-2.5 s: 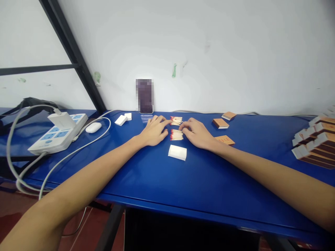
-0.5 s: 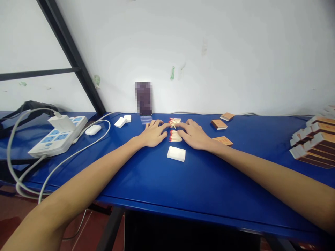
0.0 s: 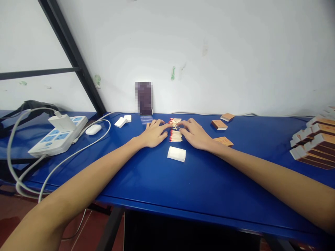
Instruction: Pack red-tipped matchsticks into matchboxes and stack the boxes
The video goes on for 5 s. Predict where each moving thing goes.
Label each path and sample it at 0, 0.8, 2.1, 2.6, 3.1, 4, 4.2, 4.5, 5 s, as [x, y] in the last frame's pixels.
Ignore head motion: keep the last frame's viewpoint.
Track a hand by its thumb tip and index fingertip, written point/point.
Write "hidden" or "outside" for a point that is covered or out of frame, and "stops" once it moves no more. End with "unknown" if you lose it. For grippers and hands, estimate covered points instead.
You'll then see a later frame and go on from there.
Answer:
right hand: [181, 128]/[175, 126] [179, 129]/[175, 134] [179, 128]/[178, 131] [178, 129]/[177, 132] [176, 125]/[174, 128] [177, 127]/[176, 131] [176, 123]/[176, 127] [178, 125]/[177, 128] [177, 125]/[175, 128]

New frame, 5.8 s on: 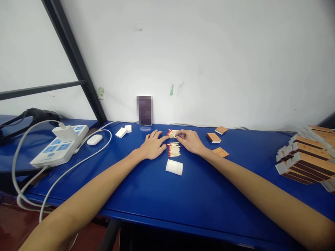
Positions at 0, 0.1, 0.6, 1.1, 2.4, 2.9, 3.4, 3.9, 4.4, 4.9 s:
left hand: [165, 144]/[170, 137] [165, 144]/[170, 138] [166, 145]/[169, 137] [166, 145]/[170, 137] [164, 142]/[164, 142] [163, 143]/[164, 145] [163, 138]/[166, 138] [164, 138]/[166, 139] [165, 141]/[167, 141] [166, 140]/[168, 138]

